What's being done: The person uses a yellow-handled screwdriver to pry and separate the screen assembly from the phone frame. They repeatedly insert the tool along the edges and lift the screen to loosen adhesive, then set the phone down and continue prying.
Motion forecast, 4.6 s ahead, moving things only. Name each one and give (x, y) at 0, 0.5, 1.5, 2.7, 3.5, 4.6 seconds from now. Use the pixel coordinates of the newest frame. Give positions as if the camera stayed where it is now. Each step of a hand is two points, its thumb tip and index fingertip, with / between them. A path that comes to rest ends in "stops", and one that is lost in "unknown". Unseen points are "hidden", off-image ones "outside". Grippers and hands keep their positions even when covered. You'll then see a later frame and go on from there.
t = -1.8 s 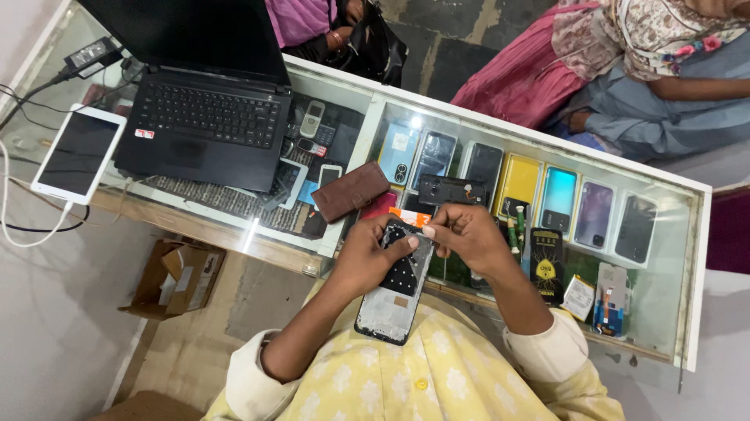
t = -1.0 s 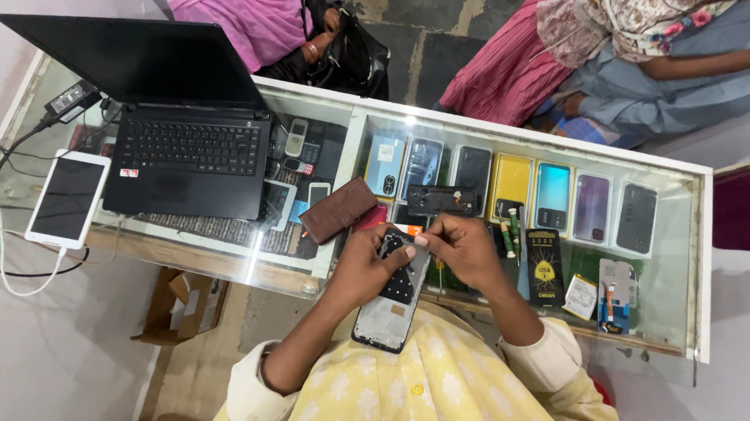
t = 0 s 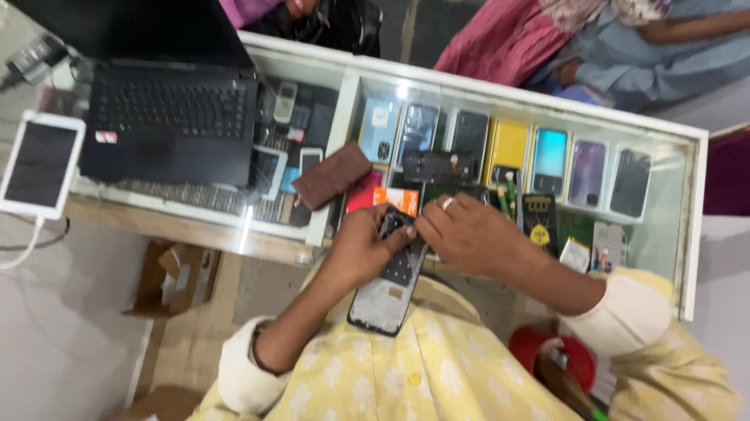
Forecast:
gray and black phone frame: (389, 275) (395, 272) (412, 233) (415, 238) (409, 249) (381, 312)
left hand: (414, 231)/(403, 231) (420, 233)/(407, 237) (435, 198)/(428, 199) (438, 201)/(429, 202) (433, 215)/(421, 217) (402, 275)/(404, 275)
right hand: (435, 241)/(428, 221) (445, 209)/(456, 215) (459, 194)/(457, 194) (452, 197)/(461, 204) (452, 193)/(453, 199) (425, 267)/(416, 259)

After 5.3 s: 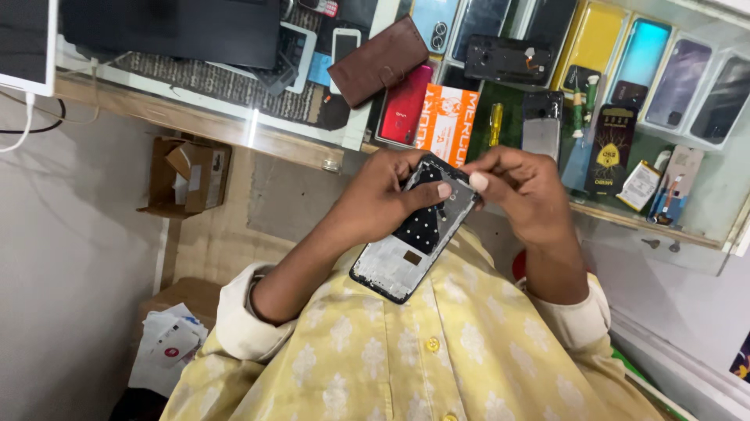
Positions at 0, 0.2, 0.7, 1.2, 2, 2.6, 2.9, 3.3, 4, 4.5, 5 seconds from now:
gray and black phone frame: (415, 230) (405, 233) (401, 239) (419, 246) (431, 197) (434, 176) (434, 167) (421, 170) stops
yellow-handled screwdriver: (495, 126) (495, 126) (495, 126) (495, 126) (493, 127) (520, 137) (508, 158) (475, 174) (464, 182) (473, 175) (468, 176)
left hand: (451, 191)/(450, 189) (439, 194)/(434, 194) (436, 202)/(433, 202) (456, 209)/(450, 210) (452, 153)/(455, 157) (448, 151)/(442, 154) (451, 142)/(446, 147) (438, 149)/(427, 154) (436, 150)/(412, 155) (440, 145)/(419, 149) (437, 147)/(416, 150)
right hand: (477, 177)/(471, 175) (460, 178)/(461, 179) (470, 192)/(465, 192) (476, 186)/(483, 202) (496, 139)/(512, 135) (521, 141)/(523, 137) (507, 151)/(516, 147) (481, 159)/(485, 153) (472, 166)/(478, 157) (475, 161)/(478, 154) (469, 159)/(475, 153)

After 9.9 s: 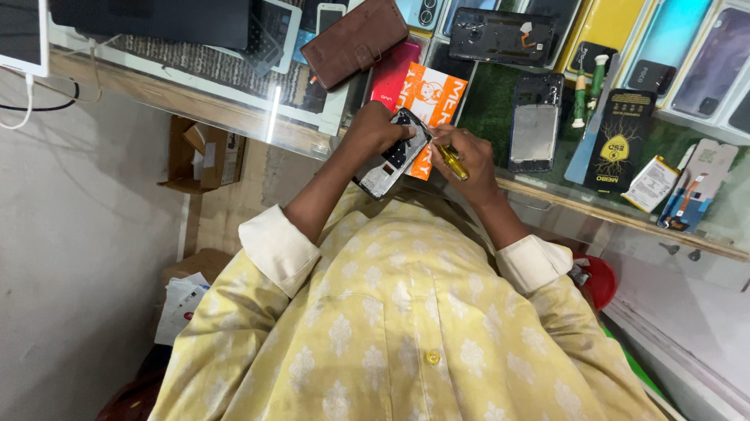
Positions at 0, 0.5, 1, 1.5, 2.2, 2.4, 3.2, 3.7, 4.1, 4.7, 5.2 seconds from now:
yellow-handled screwdriver: (450, 158) (448, 158) (450, 161) (444, 157) (429, 160) (431, 158) (431, 155) (436, 155) (434, 150) stops
right hand: (432, 147)/(440, 139) (430, 149)/(440, 141) (432, 149)/(440, 142) (427, 147)/(435, 139) (416, 145)/(423, 142) (416, 145)/(423, 140) (417, 141)/(425, 136) stops

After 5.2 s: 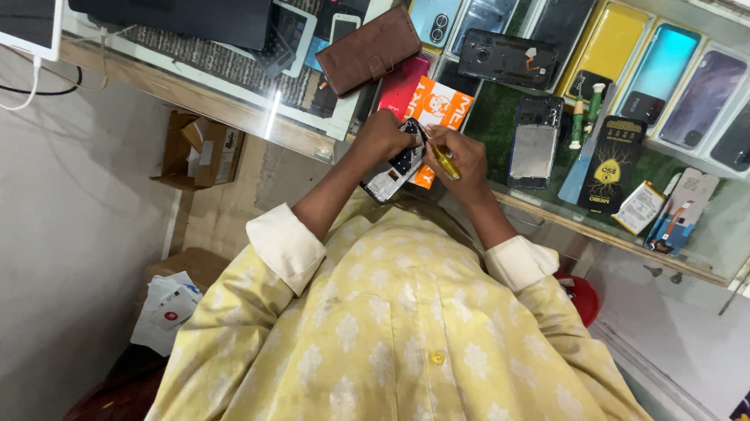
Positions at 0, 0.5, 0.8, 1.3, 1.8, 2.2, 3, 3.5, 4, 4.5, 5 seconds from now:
gray and black phone frame: (394, 161) (396, 164) (394, 163) (394, 164) (402, 165) (427, 175) (448, 148) (443, 157) (442, 166) (446, 171) (445, 178)
yellow-handled screwdriver: (442, 158) (442, 154) (437, 154) (430, 158) (485, 136) (511, 104) (543, 79) (536, 88) (533, 102) (537, 108) (551, 121)
left hand: (419, 142)/(396, 139) (421, 141)/(400, 130) (418, 140)/(396, 137) (417, 143)/(391, 140) (424, 142)/(411, 145) (469, 151)/(455, 155) (497, 125)/(473, 125) (492, 137)/(462, 134) (492, 150)/(462, 140) (495, 155)/(479, 151) (497, 165)/(474, 160)
right hand: (425, 146)/(435, 140) (426, 137)/(434, 133) (423, 140)/(429, 135) (416, 145)/(421, 139) (467, 118)/(461, 108) (479, 112)/(471, 106) (507, 83)/(514, 95) (502, 89)/(511, 108) (503, 103)/(517, 119) (507, 110)/(516, 121) (509, 127)/(515, 126)

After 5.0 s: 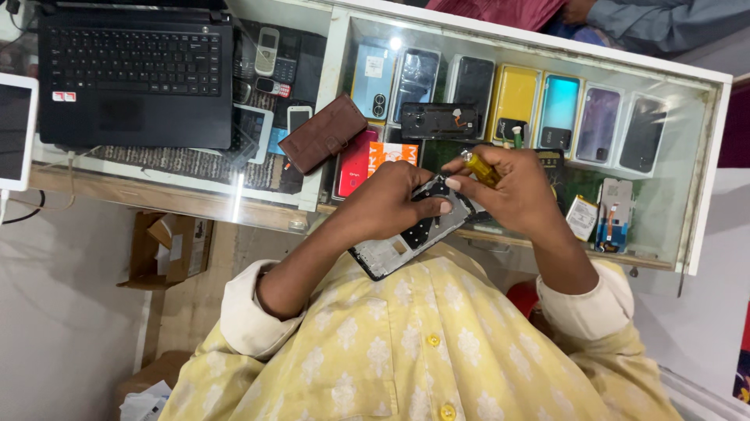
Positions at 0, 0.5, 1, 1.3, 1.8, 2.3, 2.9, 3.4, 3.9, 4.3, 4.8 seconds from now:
gray and black phone frame: (411, 228) (413, 243) (409, 237) (404, 236) (403, 250) (368, 244) (331, 239) (336, 243) (338, 240) (343, 237) (351, 241)
yellow-handled screwdriver: (480, 168) (441, 209) (464, 212) (506, 181) (491, 181) (428, 182) (402, 173) (409, 182) (417, 192) (428, 179) (434, 186)
left hand: (449, 209)/(431, 209) (449, 226)/(439, 210) (442, 219)/(432, 209) (442, 219)/(431, 220) (439, 239)/(437, 235) (403, 230)/(385, 228) (362, 227)/(353, 222) (371, 235)/(358, 229) (373, 233)/(349, 228) (378, 233)/(371, 228) (387, 240)/(382, 232)
right hand: (451, 179)/(456, 176) (450, 212)/(462, 192) (447, 195)/(464, 192) (487, 166)/(484, 192) (460, 187)/(451, 186) (405, 186)/(410, 195) (377, 180)/(384, 193) (382, 190)/(396, 204) (391, 194)/(394, 203) (405, 189)/(400, 195) (408, 192)/(414, 203)

